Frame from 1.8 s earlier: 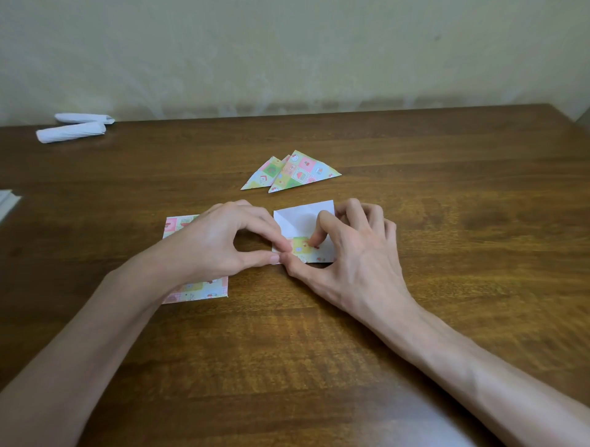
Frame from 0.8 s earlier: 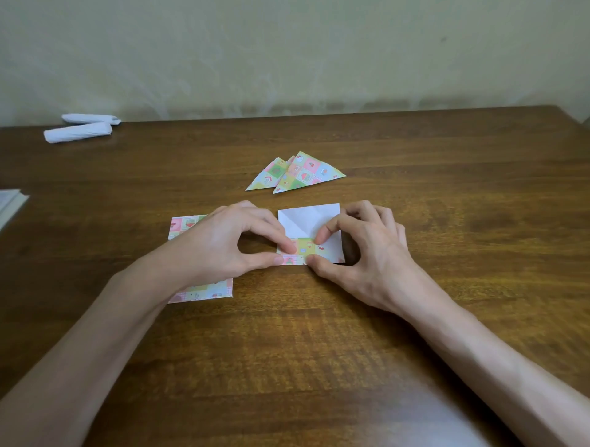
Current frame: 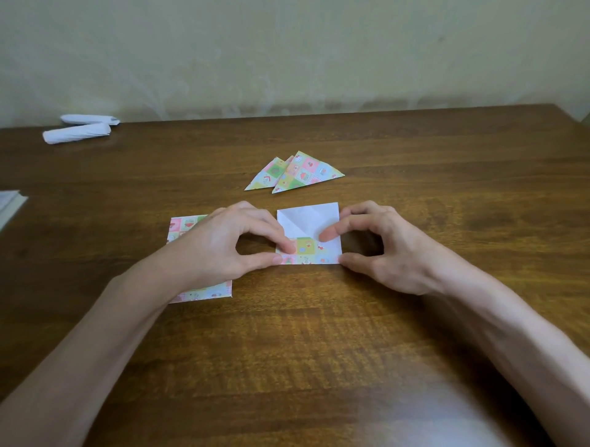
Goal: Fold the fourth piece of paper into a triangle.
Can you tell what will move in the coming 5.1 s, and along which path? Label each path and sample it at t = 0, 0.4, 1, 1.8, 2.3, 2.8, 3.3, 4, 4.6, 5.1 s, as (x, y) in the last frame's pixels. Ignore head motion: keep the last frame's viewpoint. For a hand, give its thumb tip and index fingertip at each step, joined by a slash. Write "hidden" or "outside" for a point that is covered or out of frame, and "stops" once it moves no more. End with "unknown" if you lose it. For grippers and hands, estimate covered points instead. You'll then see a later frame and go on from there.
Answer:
pastel patterned origami paper (fourth piece): (309, 235) (309, 236) (309, 235) (308, 236) (308, 236) (310, 232) (318, 243) (313, 254) stops
left hand: (286, 259)/(298, 250) (294, 273)/(333, 242) (306, 282)/(337, 248) (280, 273)/(306, 269) (253, 255)/(278, 275) (288, 279)/(309, 258) (256, 267)/(297, 259) (297, 307)/(306, 297) (304, 274)/(300, 271) (304, 268)/(293, 255)
right hand: (337, 261)/(318, 239) (337, 260)/(319, 240) (337, 259)/(320, 241) (331, 261)/(319, 243) (330, 261)/(318, 244) (335, 243)/(324, 230) (347, 237)/(327, 218) (324, 278)/(321, 268) (327, 260)/(328, 258) (323, 246)/(320, 238)

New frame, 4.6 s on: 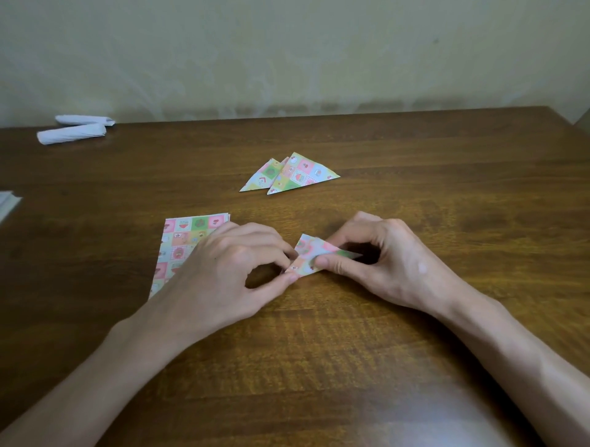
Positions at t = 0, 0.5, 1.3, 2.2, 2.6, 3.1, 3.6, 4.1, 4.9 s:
left hand: (298, 276)/(294, 272) (298, 270)/(288, 257) (297, 271)/(302, 257) (293, 278)/(305, 260) (283, 281)/(306, 257) (282, 285)/(306, 259) (293, 278)/(302, 262) (295, 278)/(298, 263) (303, 272)/(297, 267)
right hand: (321, 262)/(322, 259) (317, 247)/(314, 239) (318, 245)/(309, 241) (287, 276)/(316, 248) (286, 280)/(315, 249) (282, 283)/(314, 247) (288, 282)/(315, 247) (301, 271)/(309, 247) (325, 263)/(320, 196)

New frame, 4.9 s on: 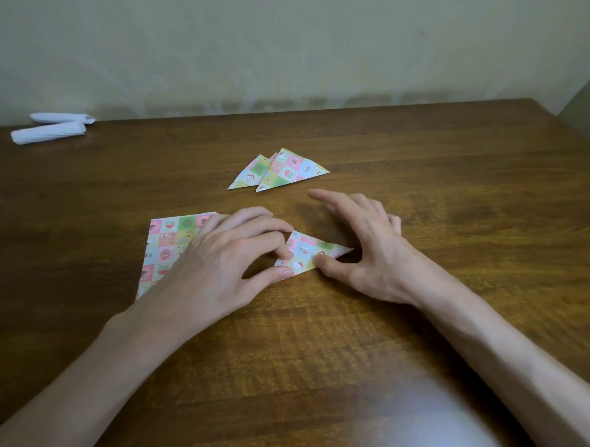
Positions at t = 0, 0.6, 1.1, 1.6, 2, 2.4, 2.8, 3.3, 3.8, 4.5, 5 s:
pastel patterned origami paper (fourth piece): (305, 253) (308, 252) (306, 251) (303, 256) (308, 253) (307, 251) (293, 238) (301, 248) (301, 257) (296, 257) (292, 248)
left hand: (294, 270)/(288, 265) (290, 269)/(318, 255) (289, 270)/(317, 256) (293, 274)/(307, 246) (296, 278)/(300, 260) (290, 274)/(290, 261) (278, 233)/(279, 230) (278, 235)/(283, 232) (279, 241)/(285, 233) (271, 233)/(274, 232) (266, 226)/(269, 225)
right hand: (316, 260)/(309, 192) (330, 255)/(319, 191) (351, 252)/(327, 193) (320, 250)/(313, 223) (303, 270)/(300, 237) (299, 266)/(300, 243) (305, 231)/(299, 230) (296, 235)/(294, 238) (294, 240)/(300, 250) (296, 240)/(300, 247) (304, 237)/(305, 242)

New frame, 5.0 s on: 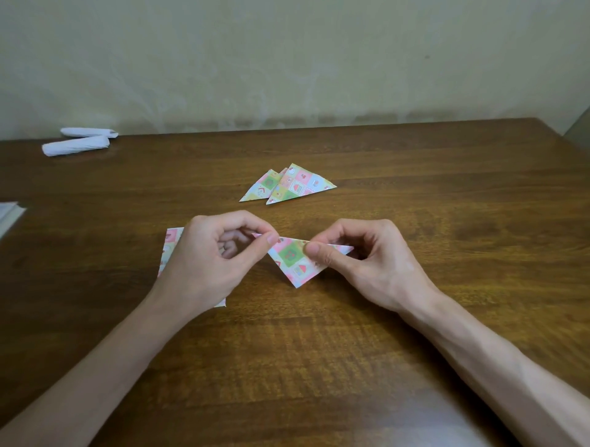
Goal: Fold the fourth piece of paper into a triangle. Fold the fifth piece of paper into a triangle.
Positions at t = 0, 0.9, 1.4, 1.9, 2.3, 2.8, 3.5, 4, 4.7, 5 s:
pastel patterned origami paper (fourth piece): (300, 259) (293, 237) (298, 219) (283, 216) (259, 189) (260, 191) stops
pastel patterned origami paper (fifth piece): (192, 267) (192, 267) (192, 267) (192, 267) (192, 267) (189, 266) (182, 251) (257, 255) (317, 247) (324, 253)
left hand: (276, 238)/(279, 237) (268, 228)/(271, 222) (270, 240)/(264, 225) (257, 217)/(260, 217) (198, 195)/(207, 179) (217, 243)/(212, 215) (213, 228)/(203, 204) (242, 216)/(248, 215) (279, 267)/(292, 258) (281, 277)/(292, 271)
right hand: (311, 249)/(313, 254) (329, 228)/(325, 227) (338, 219)/(335, 197) (316, 223)/(317, 222) (285, 193)/(292, 193) (285, 185)/(290, 191) (274, 230)/(281, 226) (263, 236)/(268, 242) (331, 266)/(324, 260) (333, 290)/(325, 270)

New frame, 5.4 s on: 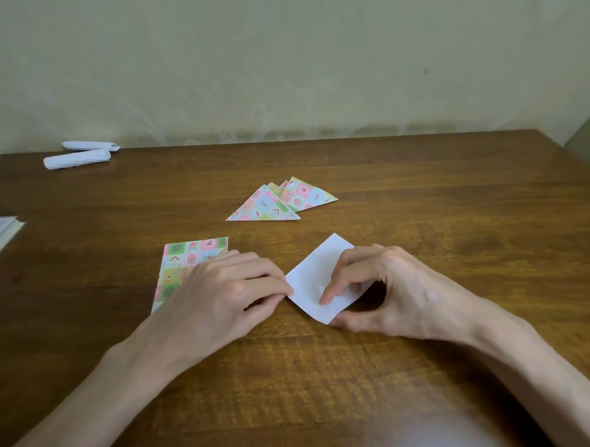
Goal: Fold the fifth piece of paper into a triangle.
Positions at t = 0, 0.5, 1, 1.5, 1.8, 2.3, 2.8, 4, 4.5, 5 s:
pastel patterned origami paper (fifth piece): (329, 279) (318, 265) stops
left hand: (281, 298)/(292, 293) (289, 292)/(286, 293) (285, 291)/(296, 273) (284, 292)/(299, 278) (282, 302)/(298, 280) (282, 305)/(295, 288) (281, 305)/(295, 283) (255, 269)/(269, 250) (245, 294)/(280, 284) (242, 293)/(276, 291)
right hand: (331, 321)/(327, 305) (319, 277)/(328, 290) (314, 265)/(322, 276) (309, 258)/(317, 259) (308, 261)/(316, 253) (309, 262)/(320, 265) (315, 277)/(310, 268) stops

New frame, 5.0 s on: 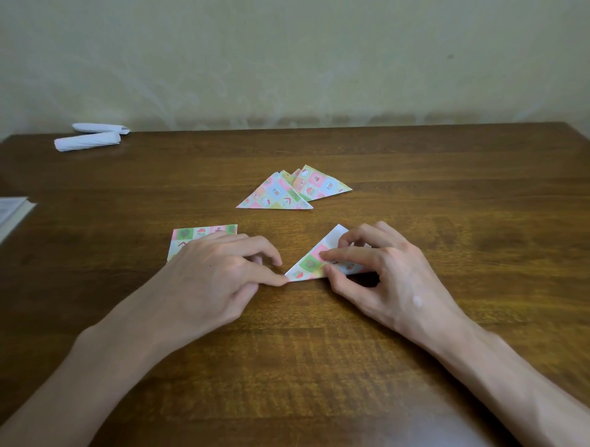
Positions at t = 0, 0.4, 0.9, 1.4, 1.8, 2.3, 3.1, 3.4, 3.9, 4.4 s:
left hand: (252, 282)/(287, 281) (245, 262)/(274, 270) (242, 277)/(289, 275) (246, 279)/(290, 273) (243, 276)/(286, 274) (240, 264)/(269, 280) (243, 278)/(301, 275) (245, 279)/(298, 277) (250, 282)/(314, 271) (248, 279)/(313, 273)

